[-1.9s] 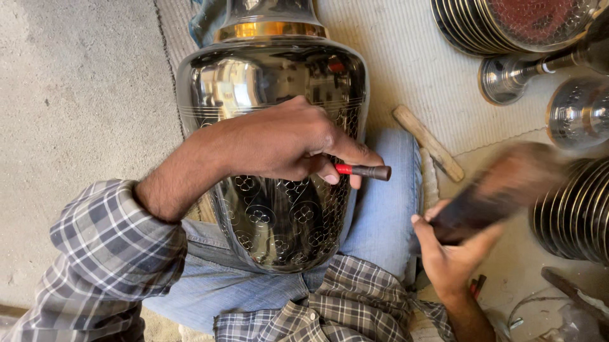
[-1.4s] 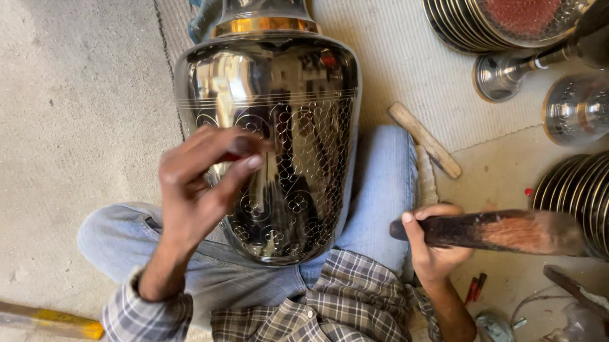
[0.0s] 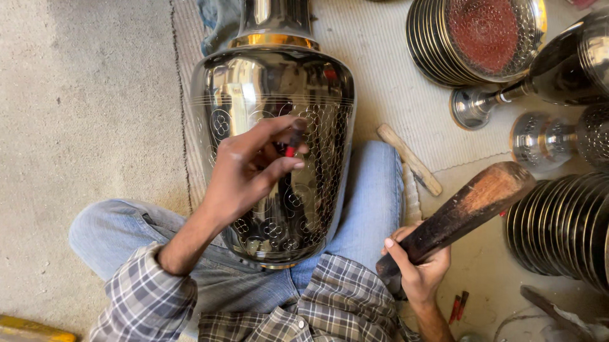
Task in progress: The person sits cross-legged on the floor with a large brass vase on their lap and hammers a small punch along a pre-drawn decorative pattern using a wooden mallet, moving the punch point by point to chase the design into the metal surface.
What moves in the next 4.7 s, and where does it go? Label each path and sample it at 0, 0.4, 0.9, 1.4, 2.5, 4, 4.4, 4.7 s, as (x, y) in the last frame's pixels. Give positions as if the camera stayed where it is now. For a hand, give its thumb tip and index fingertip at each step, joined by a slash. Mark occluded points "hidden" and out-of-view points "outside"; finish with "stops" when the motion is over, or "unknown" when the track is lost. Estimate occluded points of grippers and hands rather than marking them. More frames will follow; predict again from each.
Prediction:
small metal punch with red band: (293, 143) (316, 158) (325, 165) (339, 184) (346, 189) (288, 158) (337, 174) (339, 185)
dark wooden mallet stick: (455, 220) (471, 218) (512, 251) (413, 198) (441, 216) (361, 134) (512, 218) (438, 217)
left hand: (299, 163)/(301, 119) (313, 174)/(330, 143) (308, 175)/(335, 150) (326, 194)/(359, 175) (325, 198)/(364, 186) (297, 166)/(286, 132) (322, 182)/(349, 165) (324, 194)/(358, 177)
right hand: (390, 238)/(411, 232) (404, 236)/(435, 208) (450, 236)/(554, 226) (395, 232)/(428, 198) (396, 234)/(427, 211) (428, 168)/(401, 113) (441, 223)/(531, 201) (408, 237)/(449, 208)

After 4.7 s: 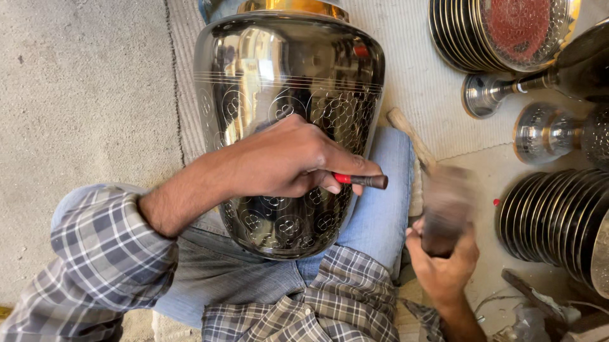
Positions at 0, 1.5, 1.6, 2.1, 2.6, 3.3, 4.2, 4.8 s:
small metal punch with red band: (358, 180) (334, 156) (314, 149) (279, 164) (331, 145) (264, 153) (266, 159) (335, 145)
dark wooden mallet stick: (447, 211) (397, 146) (440, 98) (336, 127) (537, 84) (286, 69) (288, 112) (466, 106)
left hand: (339, 188)/(380, 173) (308, 157)/(343, 135) (306, 154)/(319, 128) (290, 160)/(267, 139) (320, 162)/(339, 124) (286, 159)/(259, 135) (286, 156)/(257, 146) (319, 157)/(341, 125)
right hand: (413, 228)/(462, 204) (432, 183)/(454, 141) (433, 168)/(458, 115) (443, 141)/(357, 93) (460, 145)/(495, 102) (426, 106)/(336, 65) (447, 107)/(328, 85) (446, 161)/(520, 85)

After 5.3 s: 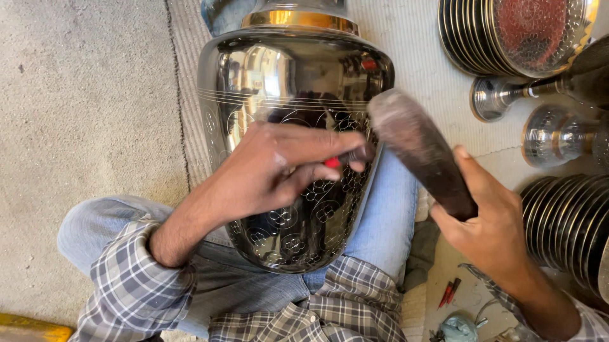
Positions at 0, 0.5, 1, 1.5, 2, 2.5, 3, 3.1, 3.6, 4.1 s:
small metal punch with red band: (344, 159) (118, 127) (103, 226) (93, 291) (252, 149) (336, 143) (338, 158) (339, 152) (328, 145) (289, 146)
dark wooden mallet stick: (423, 155) (454, 182) (410, 218) (420, 217) (452, 177) (492, 148) (413, 153) (456, 133) (427, 109) (356, 50)
left hand: (317, 164)/(355, 139) (140, 131)/(126, 104) (193, 294)/(162, 284) (117, 282)/(89, 286) (270, 165)/(252, 131) (324, 160)/(351, 123) (330, 165)/(364, 140) (326, 159)/(356, 137) (317, 161)/(337, 119) (300, 154)/(285, 119)
right hand: (436, 199)/(468, 150) (426, 198)/(466, 175) (404, 223)/(420, 192) (418, 213)/(440, 189) (410, 223)/(426, 195) (431, 200)/(454, 177) (445, 185)/(461, 158) (446, 173)/(462, 138) (443, 153)/(513, 80) (435, 114)/(404, 15)

